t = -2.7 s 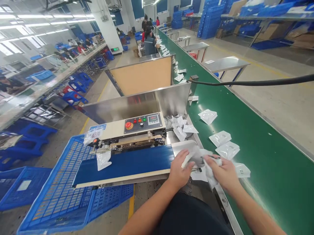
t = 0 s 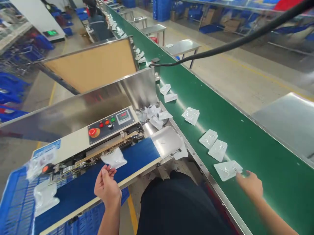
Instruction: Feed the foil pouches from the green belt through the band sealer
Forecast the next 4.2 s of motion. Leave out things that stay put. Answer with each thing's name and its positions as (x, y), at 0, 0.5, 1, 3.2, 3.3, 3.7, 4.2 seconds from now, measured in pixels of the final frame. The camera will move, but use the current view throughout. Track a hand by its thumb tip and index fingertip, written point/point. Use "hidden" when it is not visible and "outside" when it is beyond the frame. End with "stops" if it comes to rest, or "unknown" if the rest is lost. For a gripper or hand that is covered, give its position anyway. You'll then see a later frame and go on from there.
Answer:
white foil pouch: (209, 138) (209, 138) (209, 137) (61, 195) stops
white foil pouch: (218, 150) (221, 154) (210, 146) (135, 150) (126, 155) (55, 203) (55, 203)
white foil pouch: (228, 170) (231, 165) (214, 151) hidden (152, 154) (143, 153) (151, 151)
left hand: (104, 168)/(106, 166) (131, 149)/(132, 147) (139, 163)/(140, 161) (143, 138)/(147, 145) (135, 141)/(141, 146) (153, 151)/(152, 148) (150, 139)/(152, 145)
right hand: (233, 165)/(235, 167) (224, 149)/(229, 152) (211, 135)/(214, 139) unknown

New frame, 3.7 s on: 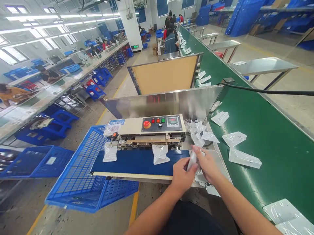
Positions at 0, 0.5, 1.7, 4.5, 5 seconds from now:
white foil pouch: (193, 160) (194, 162) (142, 150) hidden hidden
white foil pouch: hidden hidden outside (145, 150) (145, 150)
white foil pouch: hidden hidden hidden (284, 207) (277, 201)
left hand: (191, 163)/(189, 160) (188, 150)/(187, 156) (158, 149)/(157, 148) (160, 156)/(160, 154) (168, 161)/(168, 160)
right hand: (196, 146)/(193, 148) (200, 154)/(200, 159) outside unknown

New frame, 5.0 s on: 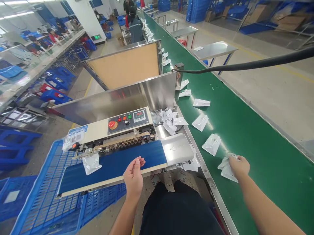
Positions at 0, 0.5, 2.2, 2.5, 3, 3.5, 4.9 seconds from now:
white foil pouch: (227, 163) (201, 131) (138, 152) (138, 152) (138, 152) (138, 152) hidden
white foil pouch: (229, 172) (208, 142) (160, 155) (156, 150) (156, 145) (132, 154) (132, 154)
white foil pouch: hidden (215, 152) (174, 161) (178, 159) (175, 154) (161, 152) (128, 153)
white foil pouch: hidden hidden (180, 156) (180, 156) (180, 156) (180, 156) (235, 186)
left hand: (139, 158)/(141, 157) (156, 158)/(159, 156) (147, 156)/(144, 149) (152, 145)/(159, 145) (151, 140)/(154, 151) (154, 151)/(159, 150) (117, 163)/(116, 160)
right hand: (230, 157)/(232, 157) (208, 131)/(212, 133) (156, 142)/(159, 143) (161, 141)/(164, 141) (159, 140)/(165, 143) (160, 136)/(161, 136) (237, 169)/(247, 170)

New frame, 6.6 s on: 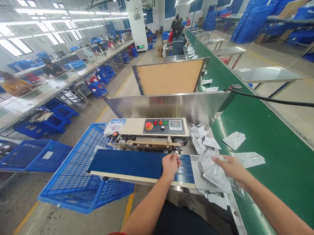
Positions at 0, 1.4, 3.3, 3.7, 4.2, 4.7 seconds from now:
white foil pouch: (209, 162) (186, 166) (103, 150) (103, 150) hidden hidden
white foil pouch: (216, 175) hidden (166, 155) (129, 151) stops
white foil pouch: (235, 186) hidden (199, 175) (192, 166) (182, 156) (155, 153)
left hand: (184, 152)/(184, 158) (183, 157)/(185, 162) (171, 164)/(171, 163) (187, 158)/(190, 164) (176, 151)/(176, 158) (144, 157)/(142, 154)

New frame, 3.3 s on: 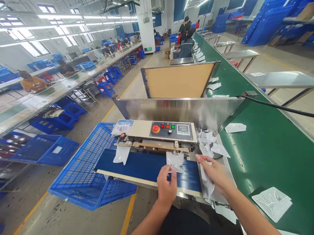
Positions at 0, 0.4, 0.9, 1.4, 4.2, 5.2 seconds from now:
white foil pouch: (175, 161) (139, 154) (139, 154) (139, 154) hidden hidden
white foil pouch: (207, 183) (199, 172) (188, 162) (161, 156) hidden hidden
white foil pouch: hidden hidden outside outside (196, 163) (130, 146)
left hand: (178, 169)/(178, 168) (194, 165)/(198, 170) (182, 156)/(182, 163) (150, 160)/(147, 156) (188, 156)/(187, 164) (200, 166)/(200, 179)
right hand: (194, 155)/(195, 158) (205, 166)/(202, 165) (192, 155)/(195, 159) outside unknown

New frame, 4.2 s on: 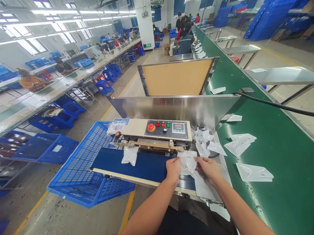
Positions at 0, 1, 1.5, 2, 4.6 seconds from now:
white foil pouch: (188, 163) (116, 148) (116, 148) (116, 148) hidden
white foil pouch: hidden (203, 174) (181, 162) (155, 156) hidden
white foil pouch: (217, 148) (217, 148) (217, 148) (215, 143) (122, 150)
left hand: (183, 155)/(183, 162) (196, 165)/(195, 178) (174, 154)/(176, 163) (162, 163)/(163, 161) (177, 169)/(177, 169)

